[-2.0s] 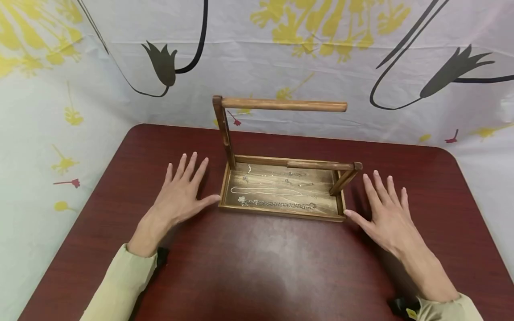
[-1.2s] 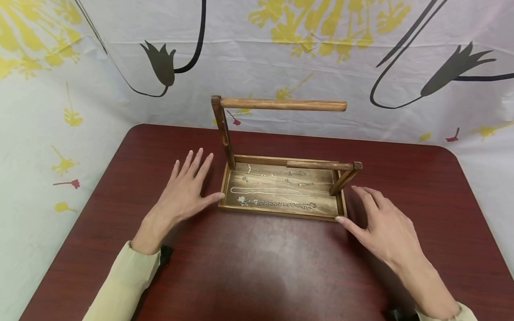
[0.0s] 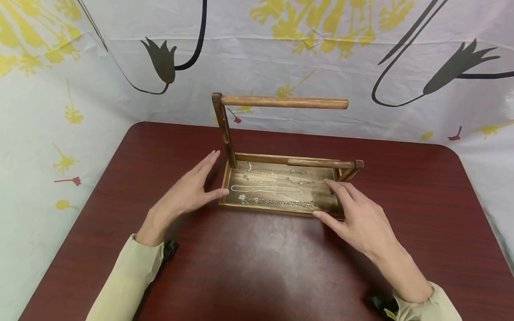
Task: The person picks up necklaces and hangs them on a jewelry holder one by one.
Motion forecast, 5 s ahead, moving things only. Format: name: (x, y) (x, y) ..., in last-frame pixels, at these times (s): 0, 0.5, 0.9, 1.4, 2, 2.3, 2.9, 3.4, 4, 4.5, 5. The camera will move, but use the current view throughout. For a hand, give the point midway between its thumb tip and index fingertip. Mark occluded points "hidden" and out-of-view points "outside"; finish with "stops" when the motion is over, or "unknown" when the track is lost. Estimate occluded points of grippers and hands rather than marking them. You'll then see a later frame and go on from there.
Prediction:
left hand: (229, 171) (231, 176) stops
right hand: (325, 198) (319, 190) (313, 184) (308, 177) (304, 175) stops

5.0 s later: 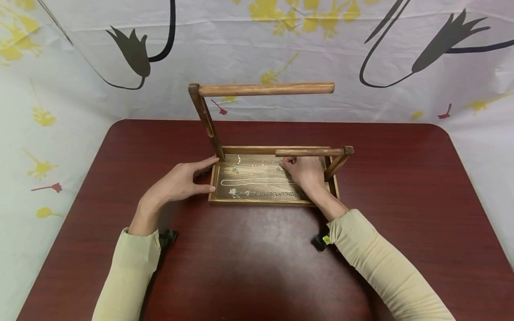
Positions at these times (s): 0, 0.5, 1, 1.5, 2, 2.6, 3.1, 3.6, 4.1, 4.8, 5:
thin silver chain necklace with curved pendant: (269, 163) (269, 163) (269, 163) (269, 163) (271, 162) (276, 162) (281, 165) (283, 167) (285, 172) (290, 177) (294, 176)
right hand: (292, 164) (291, 163) (290, 161) (291, 158) (290, 153) (292, 154) (293, 158) (294, 166) (295, 169) (300, 164) (303, 162)

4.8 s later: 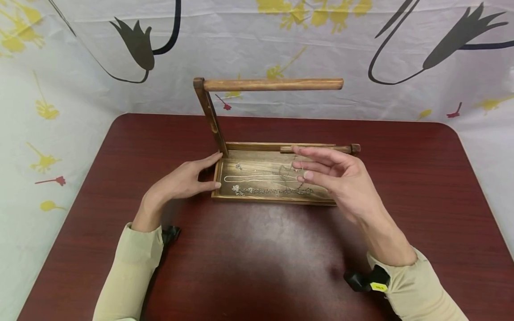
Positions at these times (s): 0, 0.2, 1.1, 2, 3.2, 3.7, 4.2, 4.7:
thin silver chain necklace with curved pendant: (296, 176) (300, 174) (320, 168) (337, 160) (368, 152) (386, 147) (383, 141) (379, 133)
right hand: (306, 162) (309, 160) (334, 148) (354, 144) (400, 132) (423, 121) (422, 112) (413, 102)

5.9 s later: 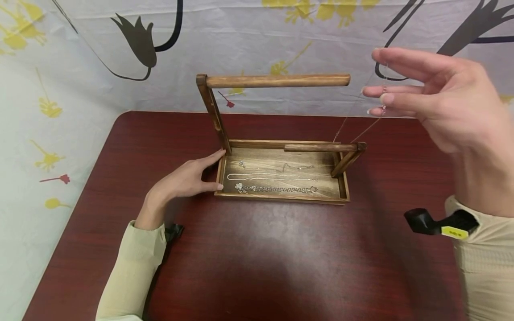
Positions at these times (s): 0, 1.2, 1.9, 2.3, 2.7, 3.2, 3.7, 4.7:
thin silver chain necklace with curved pendant: (360, 118) (331, 110) (319, 109) (312, 110) (302, 111) (289, 112) (279, 114) (258, 116)
right hand: (391, 76) (351, 73) (332, 71) (324, 72) (309, 77) (293, 80) (277, 85) (253, 84)

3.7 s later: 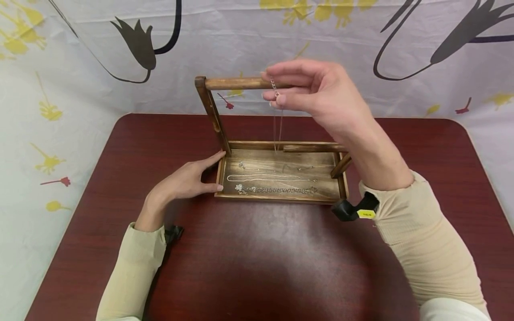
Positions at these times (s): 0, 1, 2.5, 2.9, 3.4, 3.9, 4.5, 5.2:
thin silver chain necklace with curved pendant: (277, 115) (257, 117) (243, 118) (239, 118) stops
right hand: (275, 86) (251, 86) (233, 84) (229, 86) (229, 92) (232, 96) (236, 104) (247, 104)

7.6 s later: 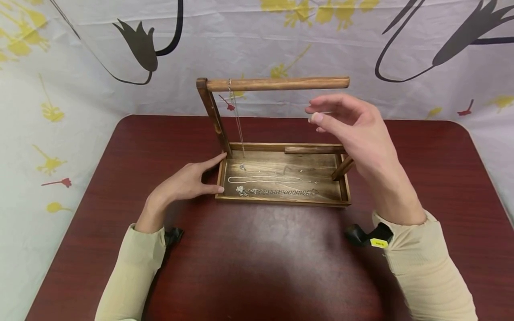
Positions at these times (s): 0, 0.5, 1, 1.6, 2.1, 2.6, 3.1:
right hand: (317, 109) (325, 116) (333, 126) (341, 137) (336, 151) (328, 162) (324, 166)

